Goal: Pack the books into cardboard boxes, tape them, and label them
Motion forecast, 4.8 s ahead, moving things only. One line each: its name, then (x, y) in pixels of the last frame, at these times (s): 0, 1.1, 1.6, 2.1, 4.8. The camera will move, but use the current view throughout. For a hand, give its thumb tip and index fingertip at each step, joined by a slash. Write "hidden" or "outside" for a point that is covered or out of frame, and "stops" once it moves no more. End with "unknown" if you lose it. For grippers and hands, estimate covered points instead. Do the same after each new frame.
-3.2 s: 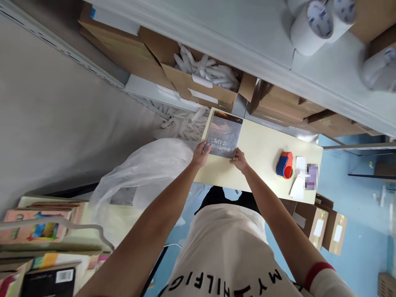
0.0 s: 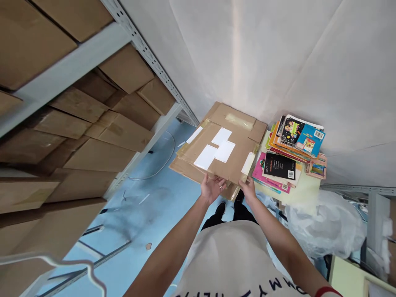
cardboard box with white labels: (220, 150) (196, 188) outside outside outside
left hand: (206, 171)/(218, 175) (146, 223)/(152, 208) outside/(323, 280) outside outside
right hand: (238, 180)/(242, 175) (259, 263)/(272, 237) outside outside outside

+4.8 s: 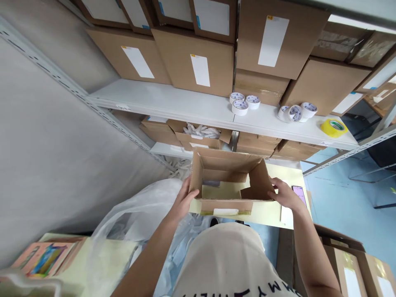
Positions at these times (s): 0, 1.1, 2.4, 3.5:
cardboard box with white labels: (229, 183) (240, 188) (235, 183) (231, 194)
blue and orange tape dispenser: (269, 191) (269, 191) hidden (260, 174)
left hand: (197, 188)/(196, 173) (216, 206)/(222, 191) (240, 195)/(233, 174) (237, 211)/(235, 183)
right hand: (267, 194)/(260, 182) (273, 183)/(267, 185) unknown

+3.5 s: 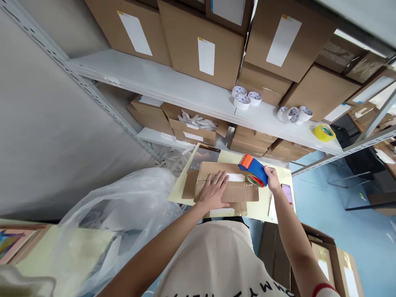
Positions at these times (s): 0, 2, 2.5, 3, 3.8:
left hand: (230, 204)/(230, 176) (198, 176)/(199, 179) (199, 177)/(199, 170) (204, 182)/(197, 167) (216, 200)/(208, 167)
right hand: (265, 165)/(268, 176) (256, 171)/(263, 177) (256, 171)/(263, 177) (255, 173)/(264, 177) (261, 172)/(271, 175)

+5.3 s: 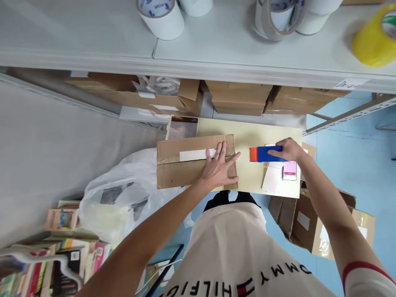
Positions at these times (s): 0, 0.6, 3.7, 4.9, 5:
cardboard box with white labels: (196, 162) (196, 162) (203, 167) (200, 174) (200, 177)
blue and orange tape dispenser: (267, 154) (261, 151) (249, 180) stops
left hand: (237, 178)/(237, 153) (246, 174)/(241, 157) (141, 164)/(154, 159) (157, 166)/(177, 158) (167, 180)/(177, 158)
right hand: (264, 151)/(277, 155) (259, 153)/(265, 155) (231, 184)/(247, 166) (211, 212)/(222, 220) (213, 218)/(221, 229)

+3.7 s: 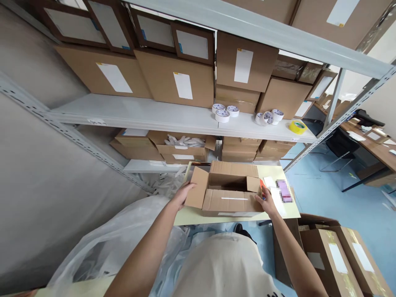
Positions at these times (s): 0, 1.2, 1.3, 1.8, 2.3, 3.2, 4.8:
book in translucent wrap: (194, 169) (194, 169) (194, 169) (194, 169) (194, 169) (194, 169) (202, 182)
cardboard box with white labels: (229, 191) (233, 191) (232, 194) (231, 198) (233, 193) (240, 183) (243, 190)
left hand: (197, 183)/(198, 184) (207, 184)/(209, 185) (213, 194)/(209, 186) (217, 226)/(208, 189) (215, 219)/(201, 190) (224, 202)/(211, 184) (189, 195)/(189, 194)
right hand: (254, 195)/(259, 186) (253, 203)/(259, 216) (255, 212)/(260, 224) (241, 206)/(242, 185) (254, 218)/(266, 189) (258, 202)/(266, 179) (199, 196)/(202, 186)

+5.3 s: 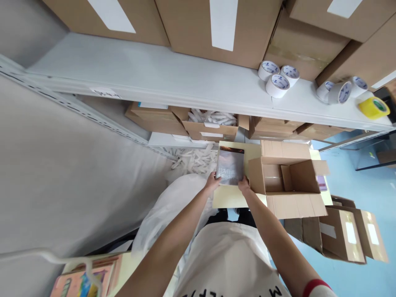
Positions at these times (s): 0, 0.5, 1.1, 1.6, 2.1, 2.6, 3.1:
book in translucent wrap: (230, 166) (221, 163) (240, 144) (294, 156) (292, 164) (280, 168) (279, 175)
cardboard box with white labels: (287, 178) (287, 178) (287, 178) (287, 178) (276, 179) (271, 180) (277, 177)
left hand: (222, 177)/(219, 174) (212, 178)/(205, 173) (226, 171)/(216, 161) (287, 183)/(279, 171) (254, 179)/(241, 173) (249, 177)/(241, 174) (260, 174)/(249, 172)

